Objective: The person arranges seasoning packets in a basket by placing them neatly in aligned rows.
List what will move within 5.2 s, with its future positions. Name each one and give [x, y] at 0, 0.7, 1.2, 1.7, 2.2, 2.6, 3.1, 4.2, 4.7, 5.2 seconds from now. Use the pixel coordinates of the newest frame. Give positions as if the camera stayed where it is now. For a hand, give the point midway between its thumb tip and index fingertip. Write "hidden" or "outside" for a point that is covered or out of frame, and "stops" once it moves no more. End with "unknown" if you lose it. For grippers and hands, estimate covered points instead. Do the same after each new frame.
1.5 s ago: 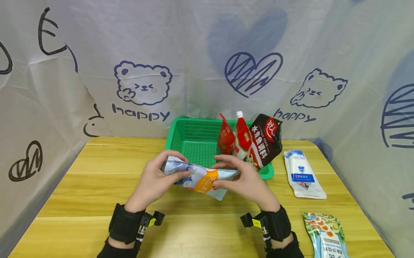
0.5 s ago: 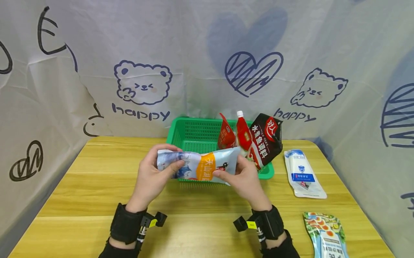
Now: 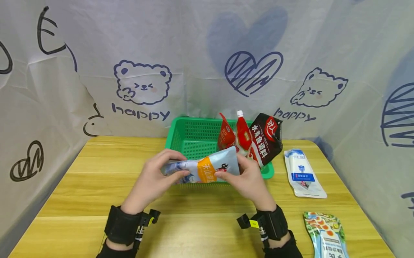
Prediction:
light blue salt pouch with orange band: [201, 168] [202, 174] [203, 165] [202, 158] [206, 160] [209, 150] [210, 135] [205, 143] [207, 144] [210, 143]
left hand: [187, 166] [193, 170] [193, 166] [192, 161] [195, 161] [192, 156] [187, 159] [189, 169] stops
right hand: [216, 164] [211, 168] [217, 159] [212, 159] [215, 158] [217, 149] [215, 138] [207, 141] [208, 141] [211, 138]

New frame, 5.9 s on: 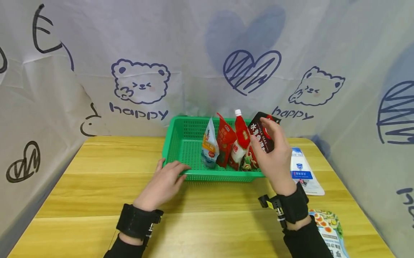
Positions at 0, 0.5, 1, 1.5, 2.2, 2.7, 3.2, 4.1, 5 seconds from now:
white salt pouch with blue label: [303, 172] [303, 172] [303, 172] [298, 171] [295, 172] [296, 171] [298, 166] [298, 167] [226, 164]
right hand: [253, 128] [292, 130] [298, 145] [297, 160] [292, 161] [295, 156] [300, 149] [297, 152] [231, 151]

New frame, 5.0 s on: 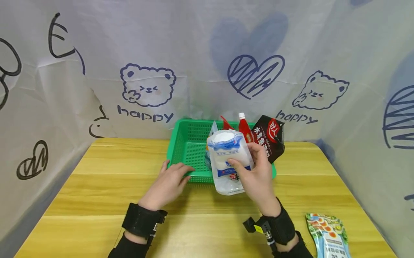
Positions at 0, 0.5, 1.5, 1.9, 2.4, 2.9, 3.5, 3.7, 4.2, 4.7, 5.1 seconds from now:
white salt pouch with blue label: [229, 163] [216, 164] [206, 177] [205, 178] [207, 175] [209, 169] [211, 170] [213, 171] [214, 176] [213, 177] [215, 172]
left hand: [192, 172] [192, 169] [195, 160] [198, 163] [194, 160] [187, 154] [188, 157] [191, 159] [199, 171] [199, 172] [198, 169]
right hand: [234, 153] [221, 154] [206, 167] [205, 169] [212, 164] [222, 161] [224, 161] [225, 160] [220, 165] [218, 166] [226, 154]

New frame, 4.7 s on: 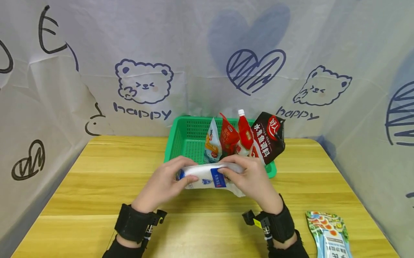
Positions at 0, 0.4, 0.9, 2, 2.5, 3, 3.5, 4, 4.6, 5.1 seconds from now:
white salt pouch with blue label: [212, 177] [214, 171] [211, 160] [209, 164] [205, 179] [204, 192] [201, 191] [201, 180] [193, 145] [192, 142]
left hand: [198, 171] [197, 168] [191, 162] [196, 164] [193, 161] [196, 174] [193, 170] [188, 156] [187, 124] [191, 126]
right hand: [217, 166] [225, 153] [225, 153] [220, 159] [211, 170] [204, 178] [203, 178] [222, 159] [219, 171] [219, 171]

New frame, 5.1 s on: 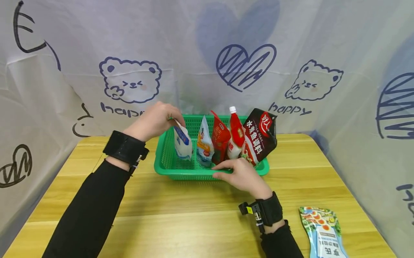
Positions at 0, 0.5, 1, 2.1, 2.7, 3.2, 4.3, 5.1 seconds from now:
white salt pouch with blue label: [183, 141] [186, 146] [189, 147] [188, 143] stops
left hand: [182, 125] [185, 131] [187, 132] [182, 137] [187, 172] stops
right hand: [211, 170] [211, 171] [211, 171] [211, 171] [211, 171] [221, 165] [304, 201] [306, 212]

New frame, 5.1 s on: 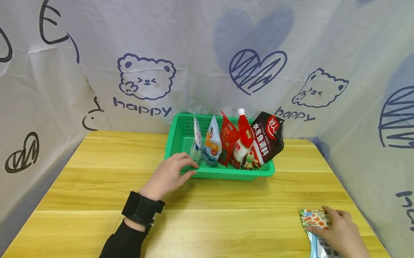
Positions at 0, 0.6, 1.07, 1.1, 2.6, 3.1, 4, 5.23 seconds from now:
light blue Heinz salad dressing pouch: [319, 236] [314, 230] [300, 215] [298, 213] [214, 174] [223, 169] [217, 167] [211, 171]
left hand: [196, 169] [196, 169] [196, 169] [196, 169] [195, 169] [197, 162] [209, 169] [201, 172]
right hand: [308, 213] [304, 200] [300, 184] [300, 183] [223, 150] [230, 148] [227, 147] [222, 159]

